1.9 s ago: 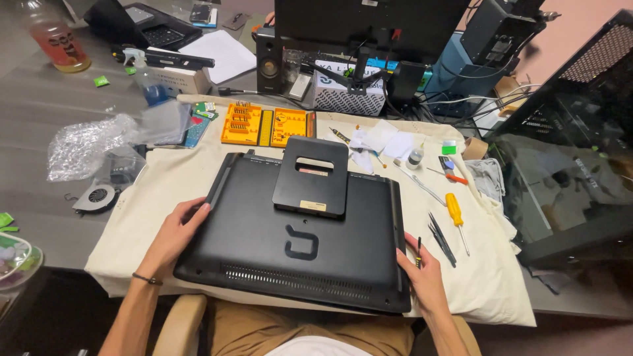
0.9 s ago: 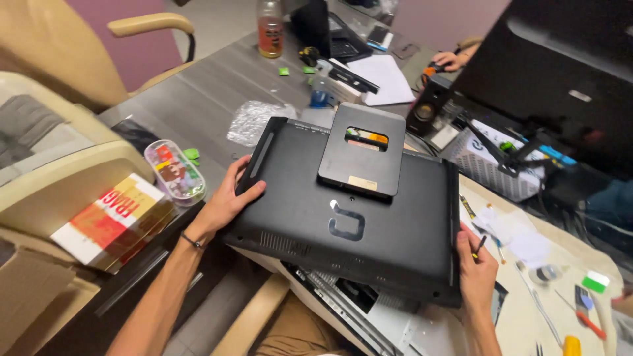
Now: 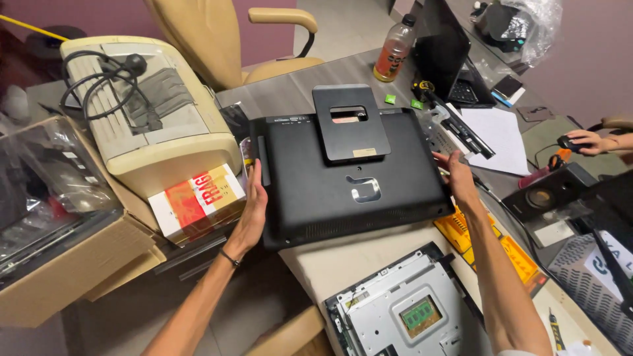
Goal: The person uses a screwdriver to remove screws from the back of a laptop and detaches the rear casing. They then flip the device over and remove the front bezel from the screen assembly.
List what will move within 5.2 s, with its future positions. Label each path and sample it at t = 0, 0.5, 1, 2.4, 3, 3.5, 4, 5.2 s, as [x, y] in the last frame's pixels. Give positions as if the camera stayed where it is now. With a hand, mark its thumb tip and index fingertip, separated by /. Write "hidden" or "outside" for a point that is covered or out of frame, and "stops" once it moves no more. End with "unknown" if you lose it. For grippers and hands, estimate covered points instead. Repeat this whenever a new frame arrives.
black rear casing with stand: [354, 176] [343, 171] [336, 171] stops
left hand: [259, 180]/[258, 156] [331, 188]/[306, 143] [411, 243]/[408, 178] outside/[473, 347] outside outside outside outside
right hand: [458, 149]/[435, 152] [412, 161]/[424, 134] [458, 236]/[484, 203] outside outside outside outside outside

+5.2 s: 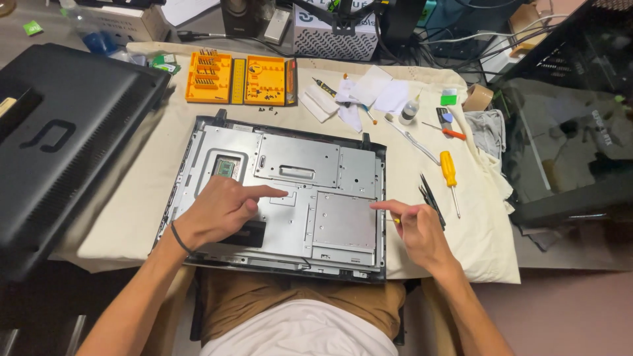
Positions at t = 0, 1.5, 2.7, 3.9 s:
black and yellow precision screwdriver: [397, 221] [404, 168] [399, 175] [399, 175]
left hand: [255, 204]/[281, 196] [262, 224]/[263, 187] [358, 247]/[367, 205] [335, 169]/[319, 147]
right hand: [422, 209]/[375, 210] [397, 172]/[413, 153] [402, 191]/[401, 187] [395, 185]/[393, 181]

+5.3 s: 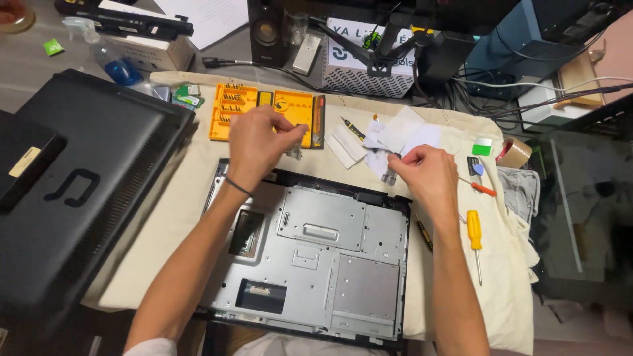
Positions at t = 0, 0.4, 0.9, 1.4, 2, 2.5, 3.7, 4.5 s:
black and yellow precision screwdriver: [423, 232] hidden hidden hidden hidden [421, 223] [440, 237] [440, 235]
small black plastic foot: [294, 150] [349, 127] [345, 117] [341, 108] stops
small black plastic foot: [390, 175] [366, 147] [365, 129] [365, 114] stops
left hand: [308, 126]/[295, 130] [357, 127]/[337, 121] [356, 97]/[340, 93] [339, 101]/[327, 107] [317, 201]/[311, 190] [326, 233]/[312, 189] [380, 233]/[368, 202] [346, 224]/[340, 199]
right hand: [386, 159]/[401, 169] [357, 138]/[372, 146] [361, 102]/[372, 111] [375, 113]/[382, 119] [420, 215]/[419, 220] [423, 241]/[422, 238] [443, 233]/[443, 230] [427, 229]/[441, 224]

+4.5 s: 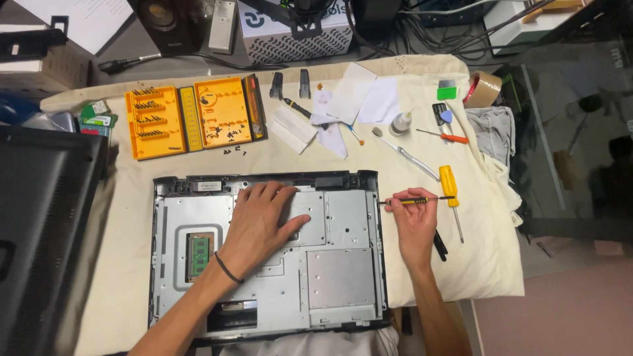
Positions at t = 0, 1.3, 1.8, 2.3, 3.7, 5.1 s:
left hand: [304, 218]/[294, 190] [285, 228]/[280, 202] [284, 229]/[262, 214] [282, 229]/[258, 220] [282, 234]/[258, 231] [283, 236]/[260, 231]
right hand: [395, 199]/[410, 190] [402, 201]/[414, 197] [395, 195]/[405, 193] [397, 195]/[407, 193] [406, 193]/[412, 189] [387, 210]/[383, 206]

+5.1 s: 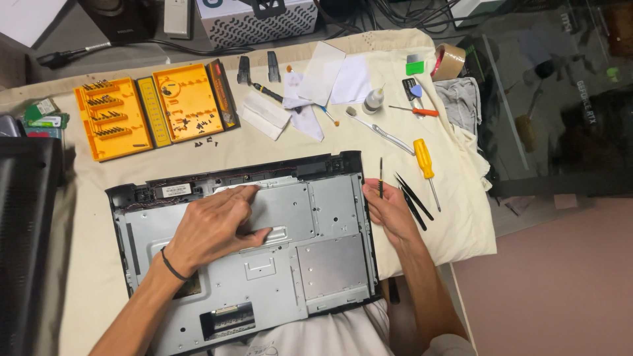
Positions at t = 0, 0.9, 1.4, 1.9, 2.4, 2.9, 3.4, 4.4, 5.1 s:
black and yellow precision screwdriver: [381, 185] [383, 212] [382, 209] [382, 222] [385, 225] [388, 237] [398, 248] [385, 257] [387, 261]
left hand: [264, 225]/[240, 222] [262, 226]/[238, 223] [264, 227]/[240, 224] [259, 227]/[237, 223] [261, 227]/[237, 225] [260, 226]/[236, 223] [259, 221]/[234, 210] [262, 230]/[246, 206] [128, 297]/[140, 260]
right hand: [364, 188]/[361, 184] [367, 218]/[364, 207] [369, 217]/[365, 206] [372, 227]/[365, 225] [375, 233]/[367, 227] [375, 239]/[372, 234] [377, 253]/[377, 246] [375, 258]/[373, 258] [376, 261]/[377, 232]

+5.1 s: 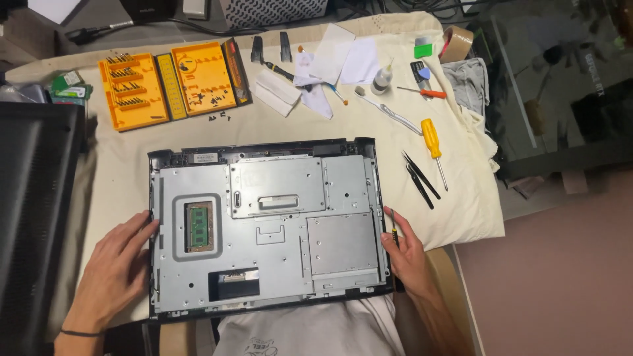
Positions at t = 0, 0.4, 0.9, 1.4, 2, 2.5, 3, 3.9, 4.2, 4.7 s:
all-in-one computer screen assembly: [269, 227] [272, 226] [266, 225] [267, 213] [245, 140] [253, 157] [266, 189] [268, 181] stops
black and yellow precision screwdriver: [395, 234] [402, 227] [410, 224] [435, 209] [457, 133] [486, 110] [400, 112] [387, 132] [383, 138] [383, 138]
left hand: [143, 258]/[156, 222] [148, 275]/[146, 226] [129, 242]/[140, 228] [121, 243]/[124, 220] [97, 174]/[75, 177] [83, 180]/[65, 206] [151, 184]/[151, 198] [131, 151]/[108, 140] [203, 133]/[195, 110] [212, 134]/[208, 110]
right hand: [383, 233]/[385, 207] [386, 229]/[386, 205] [402, 226]/[391, 203] [441, 203]/[416, 193] [419, 124]/[429, 147] [432, 109]/[480, 138] [369, 118]/[404, 130] [383, 120]/[384, 102] [310, 113]/[303, 83] [307, 115]/[306, 99]

